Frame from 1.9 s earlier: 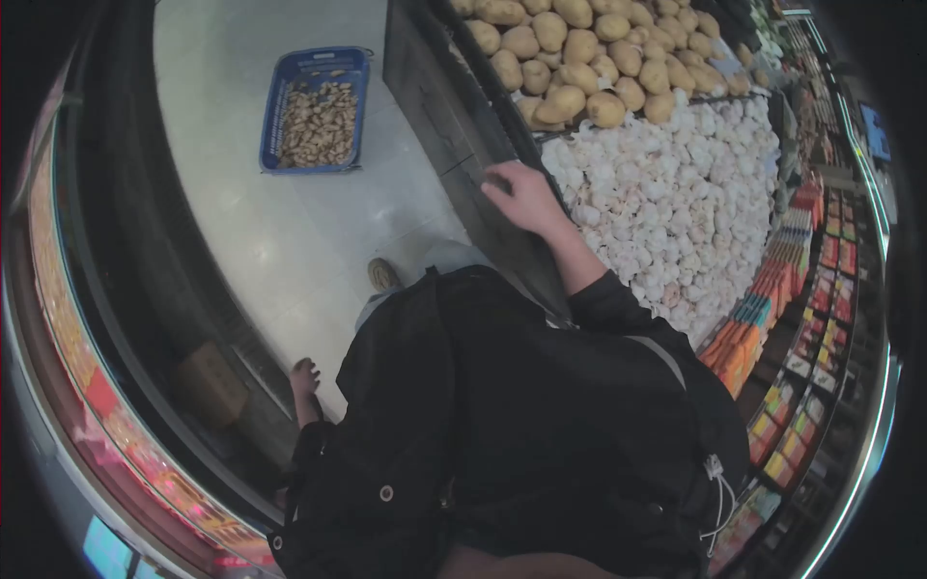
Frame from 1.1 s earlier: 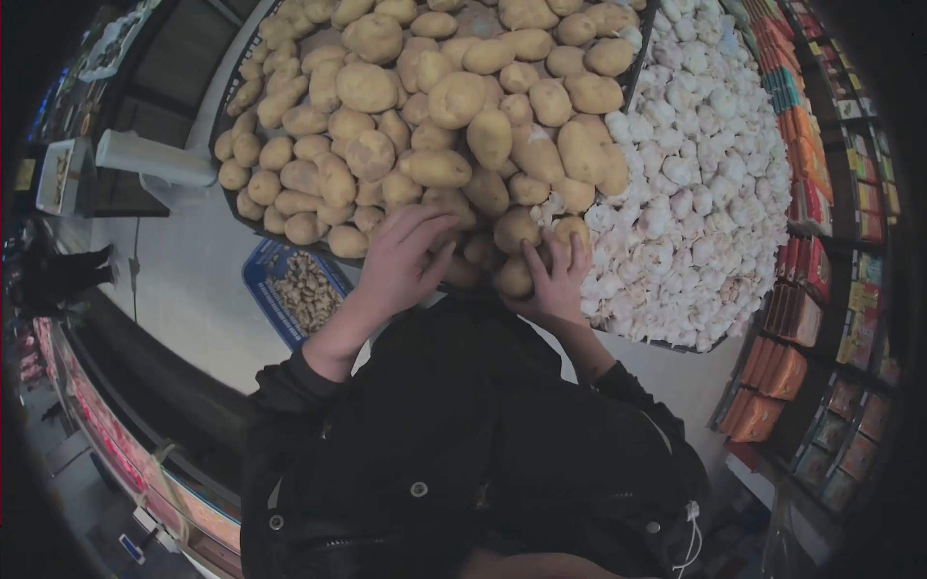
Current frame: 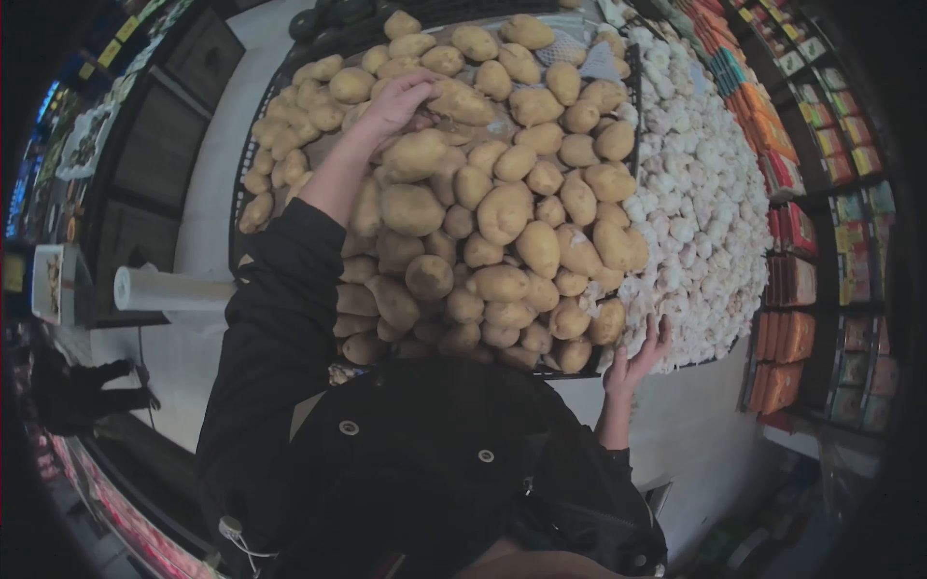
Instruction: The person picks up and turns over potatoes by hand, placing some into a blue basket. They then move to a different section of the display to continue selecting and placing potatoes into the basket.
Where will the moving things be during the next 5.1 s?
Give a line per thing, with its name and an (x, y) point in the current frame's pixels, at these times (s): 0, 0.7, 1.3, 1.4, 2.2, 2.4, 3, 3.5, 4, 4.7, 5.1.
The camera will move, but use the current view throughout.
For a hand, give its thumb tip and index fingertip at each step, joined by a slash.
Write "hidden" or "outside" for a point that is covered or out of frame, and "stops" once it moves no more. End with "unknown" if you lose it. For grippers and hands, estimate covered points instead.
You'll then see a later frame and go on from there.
round greenish potato: hidden hidden (305, 361) (304, 360) (299, 367) (284, 397) hidden hidden hidden hidden hidden
oval yellow potato: hidden hidden (285, 341) (285, 341) (285, 341) (285, 341) (289, 341) (279, 345) (272, 292) (275, 306) (275, 306)
large oblong potato: hidden hidden hidden hidden (373, 314) (373, 314) (361, 289) (341, 284) (350, 301) (292, 291) (253, 266)
left hand: (438, 93)/(443, 87) (279, 412)/(294, 406) (266, 365)/(263, 355) (294, 362)/(294, 358) (304, 383)/(306, 361) (286, 401)/(296, 392) (291, 352)/(269, 334) (278, 367)/(260, 336) (250, 305)/(267, 301) (303, 314)/(289, 302) (267, 290)/(250, 276)
right hand: (619, 344)/(647, 312) (527, 290)/(523, 242) (322, 347)/(323, 331) (325, 357)/(324, 330) (377, 373)/(377, 364) (376, 374)/(375, 365) (365, 321)/(339, 296) (333, 323)/(338, 278) (344, 274)/(317, 294) (299, 306)/(293, 282) (306, 278)/(306, 259)

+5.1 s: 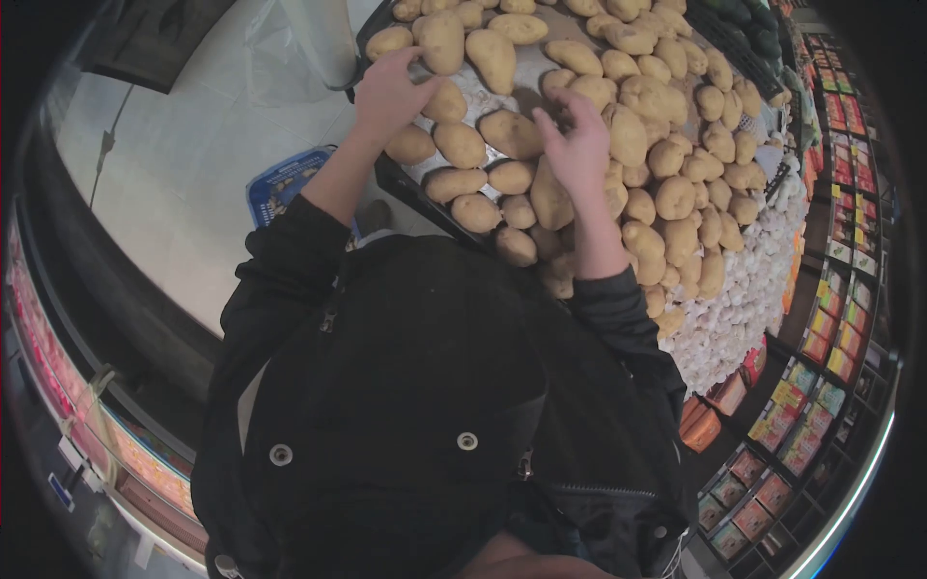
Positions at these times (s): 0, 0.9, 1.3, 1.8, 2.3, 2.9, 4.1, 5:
long tapered potato: (550, 193) (550, 193) (558, 177) (591, 156) (532, 89) hidden hidden hidden
blemished yellow potato: hidden hidden hidden (620, 133) (623, 139) (663, 124) (398, 179) (564, 246)
left hand: (445, 74)/(425, 46) (443, 58)/(429, 25) (489, 194)/(491, 178) (517, 179)/(518, 146) (537, 92)/(523, 98) (585, 179)/(584, 132) (359, 144)/(432, 139) (543, 279)/(565, 210)
right hand: (530, 103)/(542, 87) (537, 213)/(557, 181) (538, 212)/(582, 182) (582, 183)/(600, 156) (600, 155)/(635, 138) (689, 114)/(670, 115) (551, 174)/(559, 148) (585, 216)/(562, 226)

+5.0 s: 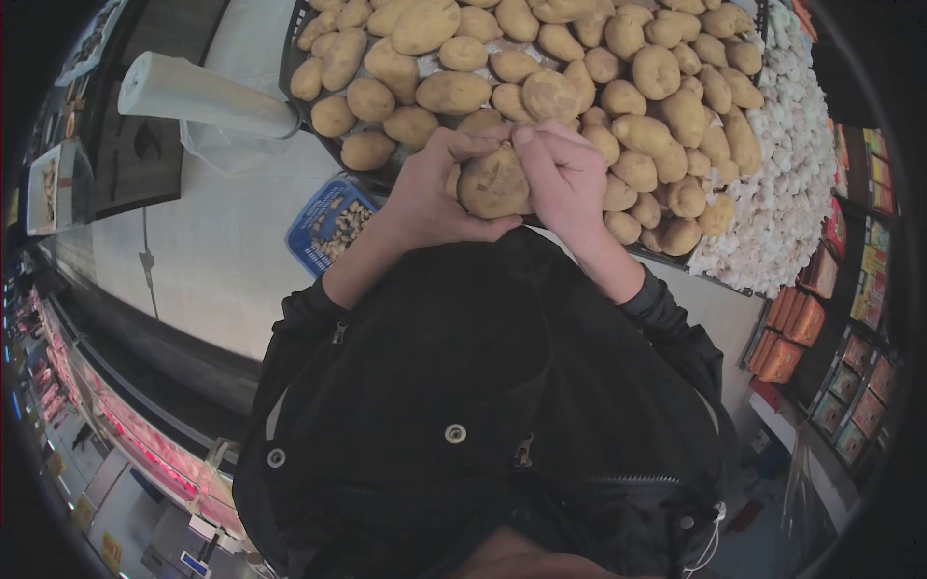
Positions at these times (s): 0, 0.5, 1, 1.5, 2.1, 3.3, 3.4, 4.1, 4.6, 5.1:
blemished yellow potato: (494, 184) (483, 177) (334, 263) hidden hidden hidden hidden hidden hidden hidden
large potato with a brown patch: (550, 96) (550, 96) (550, 96) (539, 97) (456, 134) (437, 141) (423, 96) (430, 26) hidden hidden
left hand: (515, 225)/(490, 144) (510, 215)/(491, 145) (351, 260)/(336, 251) (375, 165)/(370, 146) (431, 112)/(489, 132) (422, 118)/(461, 154) (402, 80)/(450, 118) outside outside outside
right hand: (514, 140)/(502, 162) (496, 169)/(488, 146) (559, 169)/(562, 169) (532, 121)/(540, 75) (506, 144)/(503, 174) (508, 171)/(515, 180) (511, 174)/(532, 191) (587, 181)/(584, 188) (597, 196)/(596, 189) (636, 200)/(636, 196)

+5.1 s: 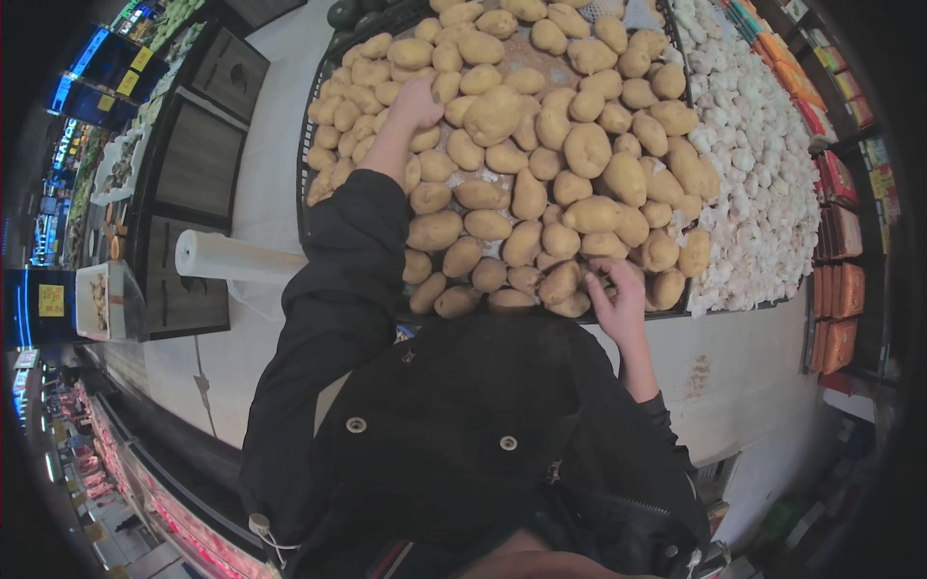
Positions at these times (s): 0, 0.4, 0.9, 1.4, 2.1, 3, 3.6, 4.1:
left hand: (440, 99)/(434, 72) (439, 75)/(425, 93) (410, 78)/(409, 82) (605, 229)/(610, 195) (659, 264)/(682, 239) (660, 156)/(674, 113) (664, 227)/(667, 170) (655, 188)/(650, 130)
right hand: (592, 273)/(594, 268) (593, 268)/(593, 263) (602, 254)/(599, 250) (643, 261)/(689, 222) (675, 233)/(682, 235) (676, 265)/(697, 235) (720, 161)/(724, 143) (670, 185)/(698, 150)

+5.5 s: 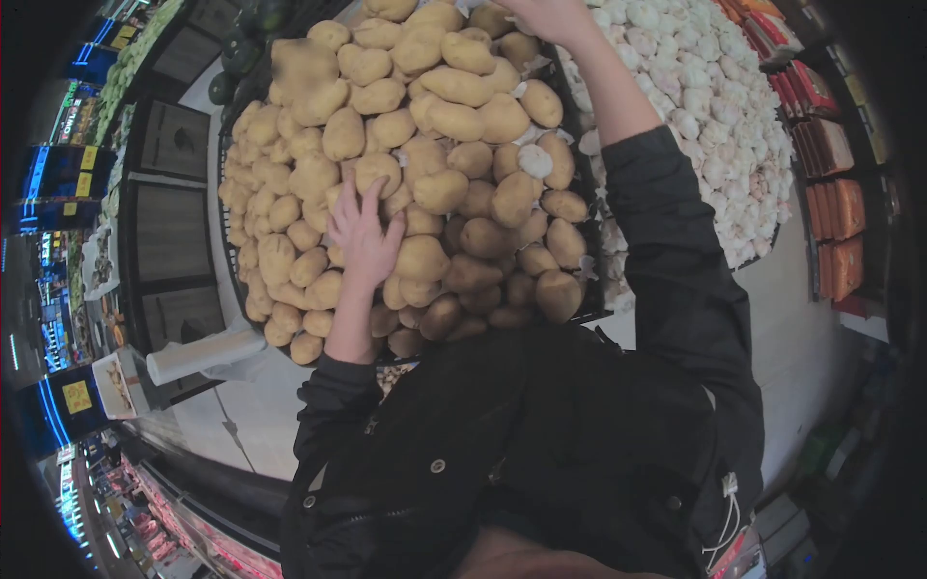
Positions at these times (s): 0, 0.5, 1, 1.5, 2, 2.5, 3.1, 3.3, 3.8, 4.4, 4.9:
smooth yellow potato: hidden hidden hidden hidden (546, 210) (495, 212) (318, 314) hidden hidden hidden hidden
oval tan potato: hidden hidden hidden hidden hidden hidden (494, 258) (497, 251) (444, 265) hidden hidden
left hand: (408, 212)/(390, 179) (405, 208)/(390, 173) (404, 209)/(394, 176) (455, 255)/(431, 217) (427, 275)/(412, 241) (496, 269)/(500, 225) (346, 307)/(306, 302) (302, 319)/(296, 339) (335, 368)/(325, 364) (430, 394)/(434, 391) (431, 362)/(438, 361)
right hand: outside (568, 14)/(579, 9) (558, 177)/(528, 149) (559, 205)/(558, 138) (541, 242)/(530, 194) (527, 258)/(529, 238) (505, 279)/(497, 242) (504, 275)/(499, 230) (443, 259)/(445, 237) (383, 383)/(367, 377) (453, 211)/(444, 207)

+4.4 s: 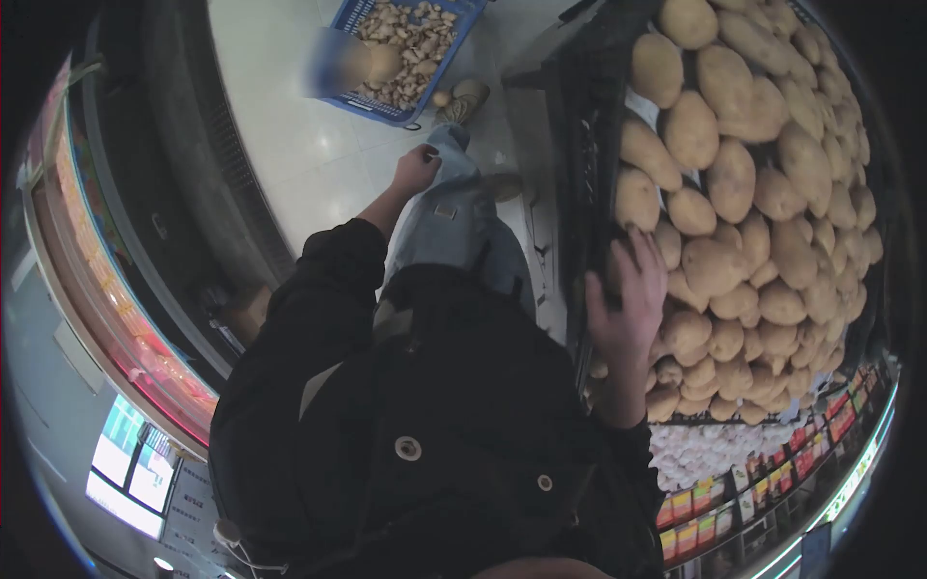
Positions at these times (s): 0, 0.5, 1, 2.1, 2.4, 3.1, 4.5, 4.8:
oval yellow potato: (442, 98) (434, 99) (453, 77) (796, 85) hidden hidden hidden hidden
left hand: (442, 157)/(440, 155) (439, 97)/(435, 101) (434, 83)/(461, 78) (791, 122)/(815, 84) (737, 277)/(745, 277) (624, 290)/(648, 298) (645, 403)/(666, 403) (581, 376)/(617, 360)
right hand: (602, 267)/(615, 239) (653, 190)/(660, 181) (581, 245)/(588, 242) (648, 339)/(673, 349) (646, 323)/(700, 325) (703, 418)/(698, 402) (650, 433)/(681, 420) (656, 458)/(673, 420)

